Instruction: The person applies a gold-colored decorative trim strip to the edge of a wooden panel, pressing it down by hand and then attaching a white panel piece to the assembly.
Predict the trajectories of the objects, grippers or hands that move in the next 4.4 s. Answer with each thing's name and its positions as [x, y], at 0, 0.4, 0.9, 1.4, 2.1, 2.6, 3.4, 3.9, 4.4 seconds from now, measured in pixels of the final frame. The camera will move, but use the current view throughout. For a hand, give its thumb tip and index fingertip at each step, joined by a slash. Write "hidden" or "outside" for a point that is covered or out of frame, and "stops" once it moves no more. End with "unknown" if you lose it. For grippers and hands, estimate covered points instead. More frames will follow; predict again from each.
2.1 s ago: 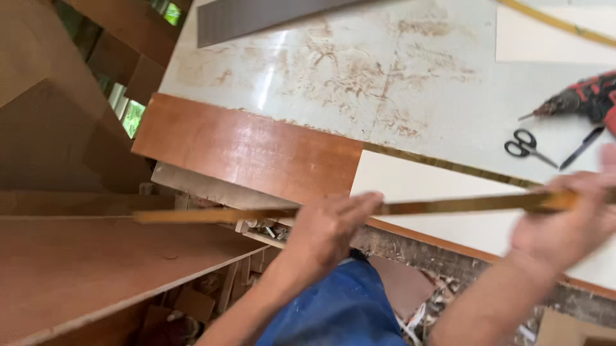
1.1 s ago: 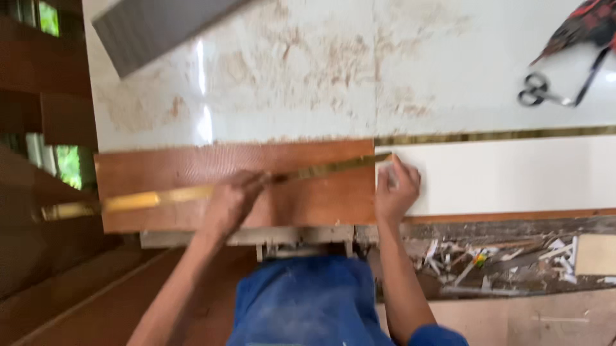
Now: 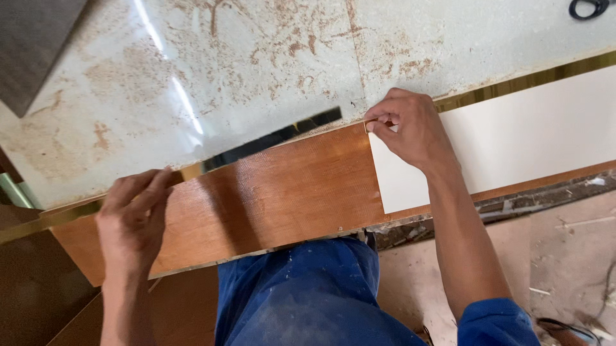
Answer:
long shiny gold trim strip: [178, 175] [185, 165] [220, 173] [240, 160] [247, 154] [238, 172] [257, 151] [262, 153] [256, 155]
left hand: [168, 185]/[171, 171] [176, 168]/[182, 159] [209, 178]/[213, 173] [213, 179]/[220, 170] [217, 175]/[221, 167] stops
right hand: [369, 122]/[364, 120] [375, 119]/[368, 127] [385, 135]/[382, 128] [368, 132]/[367, 124] [367, 120]/[366, 115] [407, 110]/[405, 104] [386, 131]/[369, 125] [391, 117]/[366, 112] [380, 124]/[365, 117]

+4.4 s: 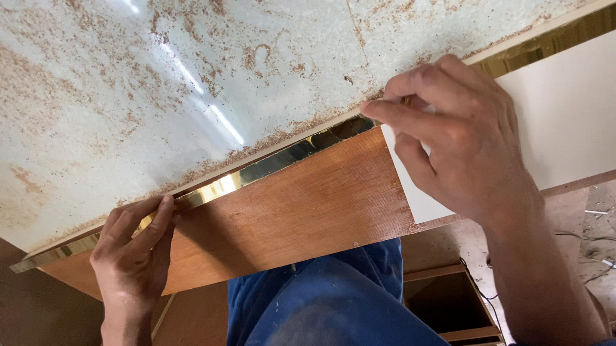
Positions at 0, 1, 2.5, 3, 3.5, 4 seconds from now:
long shiny gold trim strip: [201, 196] [188, 204] [201, 194] [176, 201] [178, 202] [156, 217]
right hand: [392, 110]/[365, 103] [392, 106]/[355, 89] [464, 75]/[458, 51] [390, 116]/[380, 108] [388, 123]/[382, 109] [388, 130]/[370, 115]

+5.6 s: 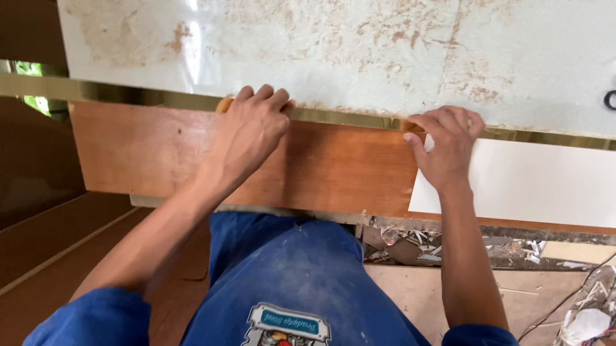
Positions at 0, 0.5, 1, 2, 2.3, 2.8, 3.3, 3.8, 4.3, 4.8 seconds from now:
long shiny gold trim strip: [197, 102] [237, 105] [240, 102] [234, 99] [237, 97] [271, 110] [234, 113] [215, 112] [252, 96] [354, 110]
left hand: [281, 118]/[280, 123] [277, 114]/[281, 123] [273, 124]/[284, 117] [274, 114]/[281, 110] [272, 110]/[285, 107] [279, 124]/[291, 109] [279, 127]/[280, 105] [261, 120]/[260, 110] [279, 106]/[281, 96] [323, 96]/[324, 91]
right hand: [402, 134]/[410, 120] [447, 127]/[452, 113] [433, 123]/[418, 114] [412, 127]/[393, 111] [465, 121]/[452, 99] [486, 128]/[491, 115] [400, 139]/[403, 126] [330, 121]/[321, 113] [365, 126]/[351, 114] [491, 191]/[478, 167]

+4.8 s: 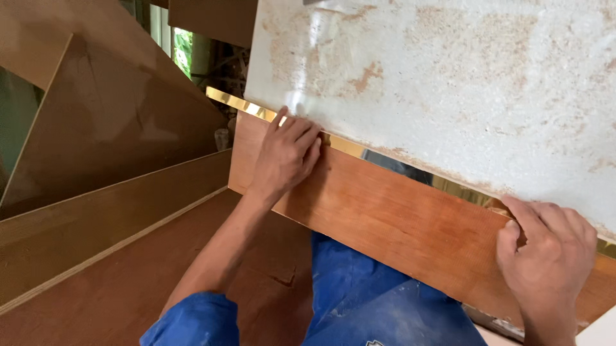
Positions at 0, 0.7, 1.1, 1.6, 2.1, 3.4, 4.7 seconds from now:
long shiny gold trim strip: [354, 149] [216, 180] [219, 176] [218, 171] [208, 172] [235, 166] [147, 183]
left hand: [315, 139]/[316, 133] [129, 202]/[123, 192] [135, 186]/[128, 176] [251, 170]/[251, 165] [277, 167]/[269, 149] [384, 153]/[383, 144] [19, 189]/[5, 183]
right hand: [518, 224]/[500, 199] [344, 173]/[332, 151] [356, 165]/[349, 153] [314, 168]/[303, 161] [399, 163]/[383, 147] [427, 153]/[419, 143] [294, 168]/[285, 160]

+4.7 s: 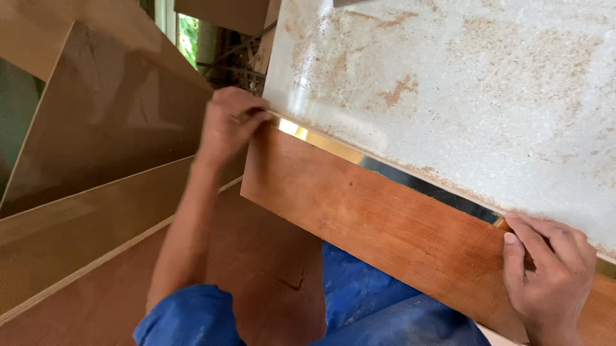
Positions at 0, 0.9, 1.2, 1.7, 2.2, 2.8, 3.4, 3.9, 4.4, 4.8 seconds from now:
long shiny gold trim strip: [366, 162] [372, 159] [369, 165] [368, 161] [374, 156] [388, 160] [422, 178] [427, 173] [452, 181] [452, 181]
left hand: [273, 115]/[272, 106] [256, 126]/[271, 108] [237, 113]/[240, 97] [190, 194]/[210, 162] [193, 188]/[211, 153] [390, 192]/[384, 149] [397, 198]/[380, 149] [397, 200]/[379, 151] [486, 222]/[478, 201] outside
right hand: [516, 231]/[510, 216] [493, 218]/[488, 204] [429, 197]/[425, 180] [278, 141]/[273, 116] [276, 133]/[273, 115] [396, 217]/[407, 175] [598, 304]/outside outside outside outside

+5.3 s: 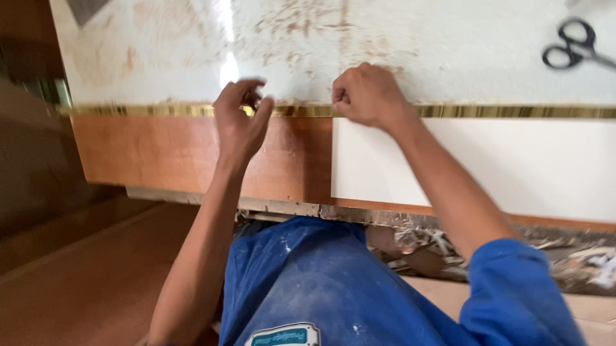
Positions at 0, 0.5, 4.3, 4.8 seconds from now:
left hand: [265, 105]/[266, 88] [219, 273]/[212, 266] unknown

